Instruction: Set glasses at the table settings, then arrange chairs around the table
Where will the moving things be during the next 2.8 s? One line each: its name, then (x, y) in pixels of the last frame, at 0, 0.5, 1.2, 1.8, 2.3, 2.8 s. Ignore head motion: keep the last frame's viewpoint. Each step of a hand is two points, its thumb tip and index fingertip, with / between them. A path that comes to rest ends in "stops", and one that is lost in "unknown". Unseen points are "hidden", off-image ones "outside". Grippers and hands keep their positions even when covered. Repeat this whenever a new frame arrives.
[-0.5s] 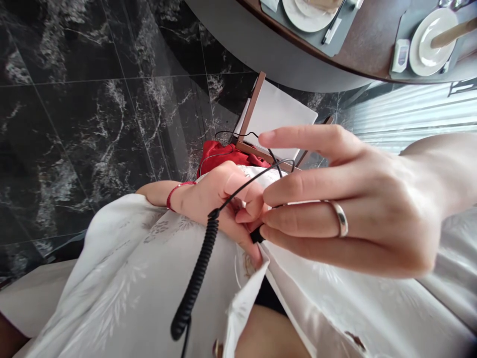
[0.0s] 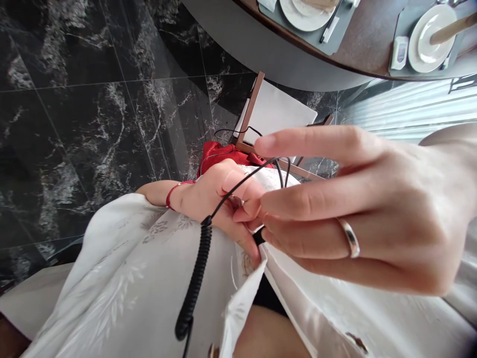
dark wooden armchair with light cushion: (277, 114) (277, 114) (277, 114) (278, 124) (285, 129) (278, 112)

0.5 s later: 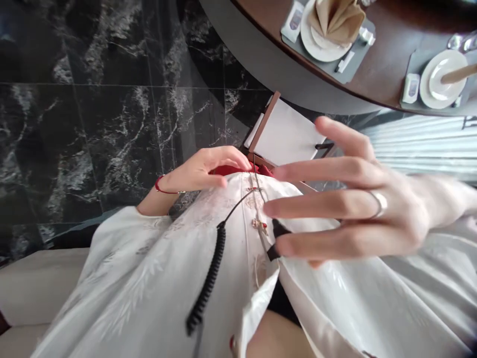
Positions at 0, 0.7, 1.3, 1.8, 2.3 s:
dark wooden armchair with light cushion: (287, 134) (287, 134) (289, 141) (295, 146) (290, 130)
right hand: (301, 256)/(277, 243) (285, 172)/(275, 163) (292, 173)/(289, 167) (326, 191)/(324, 196) (317, 167)/(311, 176)

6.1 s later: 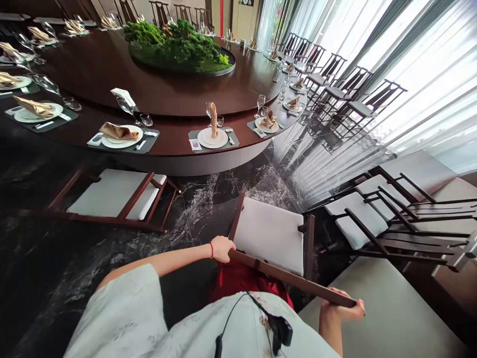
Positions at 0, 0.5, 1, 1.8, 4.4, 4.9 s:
dark wooden armchair with light cushion: (272, 239) (237, 183) (230, 178) (243, 180) (234, 181) (234, 181)
dark wooden armchair with light cushion: (358, 219) (358, 219) (358, 219) (358, 219) (277, 162) (283, 163)
left hand: (227, 260)/(232, 258) (218, 211)/(217, 211) (216, 205)/(214, 205) (260, 190)/(260, 178) (314, 161)/(312, 163) (322, 148)/(316, 148)
right hand: (358, 302)/(347, 299) (285, 179)/(278, 183) (279, 181)/(268, 185) (389, 251)/(385, 251) (334, 135)/(328, 140) (343, 150)/(345, 150)

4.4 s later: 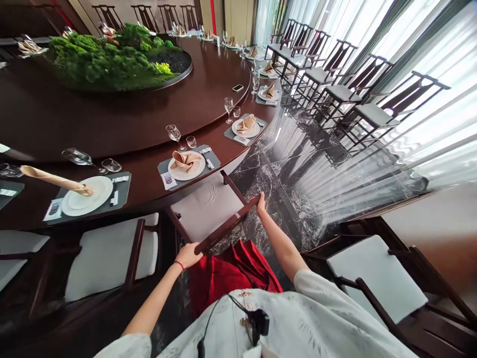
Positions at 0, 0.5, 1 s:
left hand: (200, 254)/(202, 254) (219, 231)/(215, 224) (378, 216)/(377, 216)
right hand: (263, 194)/(252, 201) (281, 218)/(283, 221) outside

